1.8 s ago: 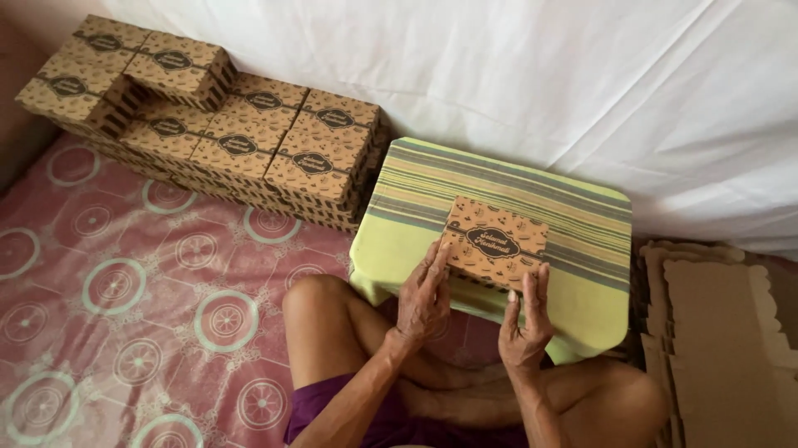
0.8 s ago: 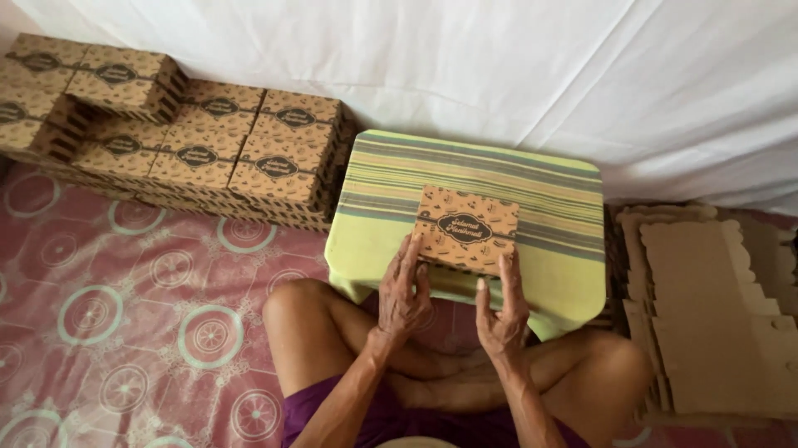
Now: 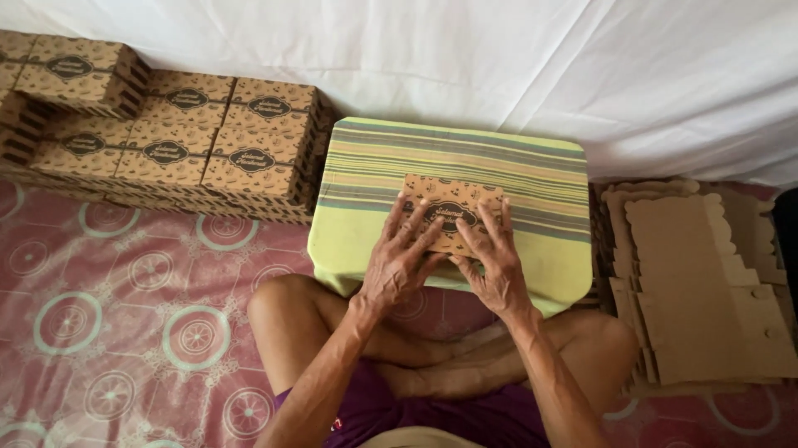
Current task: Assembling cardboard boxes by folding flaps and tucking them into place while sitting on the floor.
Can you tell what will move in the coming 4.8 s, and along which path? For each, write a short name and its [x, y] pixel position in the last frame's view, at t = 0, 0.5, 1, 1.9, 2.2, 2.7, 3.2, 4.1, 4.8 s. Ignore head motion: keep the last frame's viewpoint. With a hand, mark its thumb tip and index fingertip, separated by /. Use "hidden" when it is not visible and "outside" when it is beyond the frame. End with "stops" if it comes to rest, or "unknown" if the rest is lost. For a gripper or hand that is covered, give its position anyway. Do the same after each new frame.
printed brown cardboard box: [451, 218] [448, 219] [448, 218] [449, 217] [451, 217] [448, 217] [400, 214] [179, 178] [166, 111]
left hand: [447, 253]/[445, 221] [420, 255]/[437, 239] [432, 254]/[441, 243] [442, 252]/[451, 246] [391, 247]/[401, 235] [406, 260]/[401, 233] [361, 255]/[344, 231] [153, 207]/[136, 217] [138, 126]/[105, 156]
right hand: [455, 255]/[458, 221] [467, 258]/[457, 243] [461, 256]/[454, 246] [486, 258]/[477, 247] [487, 260]/[478, 250] [481, 269]/[480, 247] [422, 285]/[433, 252] [393, 278]/[386, 230] [404, 277]/[383, 227]

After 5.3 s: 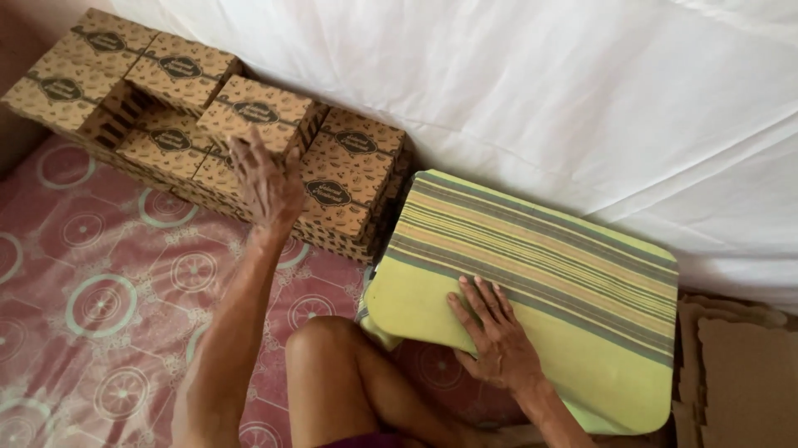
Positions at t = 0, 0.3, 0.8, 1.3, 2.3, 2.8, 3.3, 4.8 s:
printed brown cardboard box: [258, 117] [258, 112] [260, 101] [259, 98] [291, 104] stops
left hand: [295, 147]/[252, 124] [291, 144]/[250, 125] [285, 142]/[252, 114] [284, 135]/[253, 110] [464, 266]/[452, 230] [464, 262]/[452, 225] [461, 253]/[452, 216] [450, 202]/[449, 167]
right hand: [458, 350]/[450, 295] [458, 349]/[448, 296] [458, 350]/[449, 296] [458, 350]/[448, 297] [451, 341]/[462, 287] [544, 315]/[562, 276] [606, 286]/[635, 255] outside

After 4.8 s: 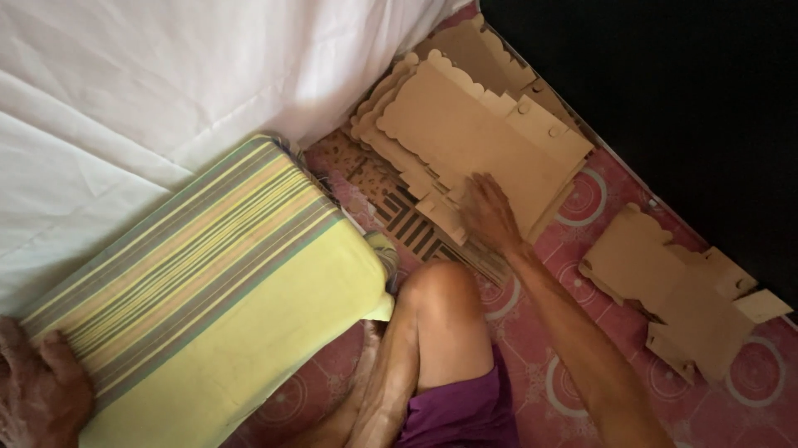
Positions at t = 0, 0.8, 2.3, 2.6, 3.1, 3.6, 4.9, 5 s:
flat printed cardboard box blank: [480, 147] [476, 141] [458, 154] [439, 167] [389, 172] [282, 243] [150, 325] [148, 329]
left hand: [50, 341]/outside [61, 339]/[11, 328] [65, 331]/[21, 321] [134, 334]/[89, 313] [415, 269]/[346, 218] [254, 316]/[245, 277] [43, 419]/[45, 407] [31, 430]/[23, 420]
right hand: [462, 208]/[468, 179] [477, 202]/[479, 188] [488, 152]/[481, 155] [468, 143]/[464, 141] [409, 133]/[418, 138] [306, 190]/[307, 188] [224, 194]/[209, 200] [223, 193]/[213, 199]

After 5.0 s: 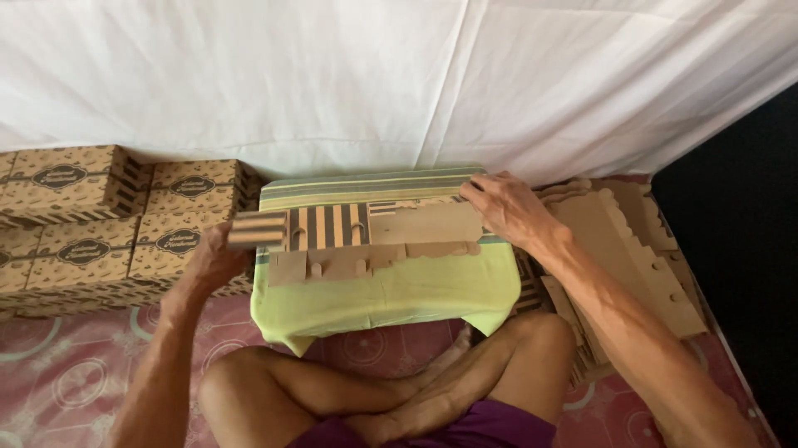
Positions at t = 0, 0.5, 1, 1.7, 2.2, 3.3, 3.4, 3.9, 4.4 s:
flat printed cardboard box blank: [369, 238] [363, 229] [358, 231] [359, 237] [363, 244] [369, 258] [371, 262] [372, 264] [374, 257]
left hand: [253, 247]/[254, 239] [263, 180]/[265, 170] [303, 217]/[299, 214] [301, 216]/[299, 218] [305, 231]/[279, 229] [293, 267]/[282, 277] [292, 273]/[284, 282] [300, 293]/[297, 299] [302, 286]/[312, 277]
right hand: [474, 193]/[463, 193] [474, 203]/[450, 192] [430, 200]/[416, 199] [390, 205]/[400, 217] [398, 225]/[419, 211] [396, 270]/[400, 269] [396, 278]/[405, 277] [388, 307]/[399, 305] [390, 294]/[393, 295]

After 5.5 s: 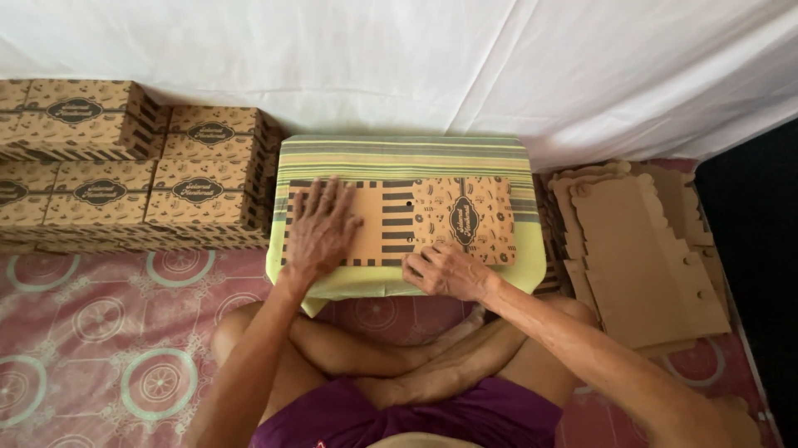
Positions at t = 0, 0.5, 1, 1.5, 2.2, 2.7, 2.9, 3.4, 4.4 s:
left hand: [361, 213]/[352, 186] [391, 226]/[377, 192] stops
right hand: [414, 262]/[419, 265] [422, 271]/[423, 268] [456, 177]/[470, 177] [451, 170]/[466, 183] [454, 165]/[481, 191] [481, 168]/[495, 183] [481, 176]/[492, 167] [455, 265]/[440, 252] [423, 225]/[422, 188]

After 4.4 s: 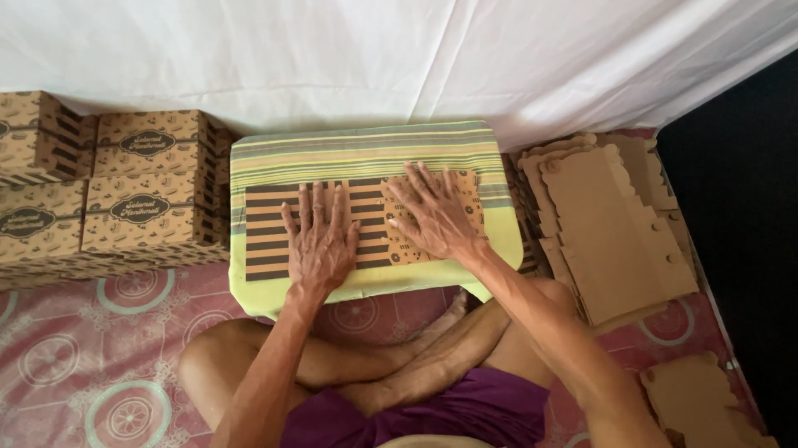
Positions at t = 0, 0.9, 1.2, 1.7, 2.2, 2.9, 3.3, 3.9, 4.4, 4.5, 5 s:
left hand: [357, 224]/[339, 190] [386, 219]/[377, 186] [326, 214]/[312, 183] [344, 221]/[326, 187] [417, 220]/[413, 187] [338, 220]/[323, 187] [429, 207]/[426, 184] [277, 244]/[280, 204] [269, 236]/[274, 208] [300, 231]/[310, 213] [419, 239]/[418, 204]
right hand: [393, 220]/[388, 182] [403, 213]/[398, 177] [411, 212]/[417, 174] [420, 214]/[429, 174] [426, 212]/[428, 177] [428, 211]/[434, 176] [436, 210]/[432, 179] [437, 207]/[434, 179] stops

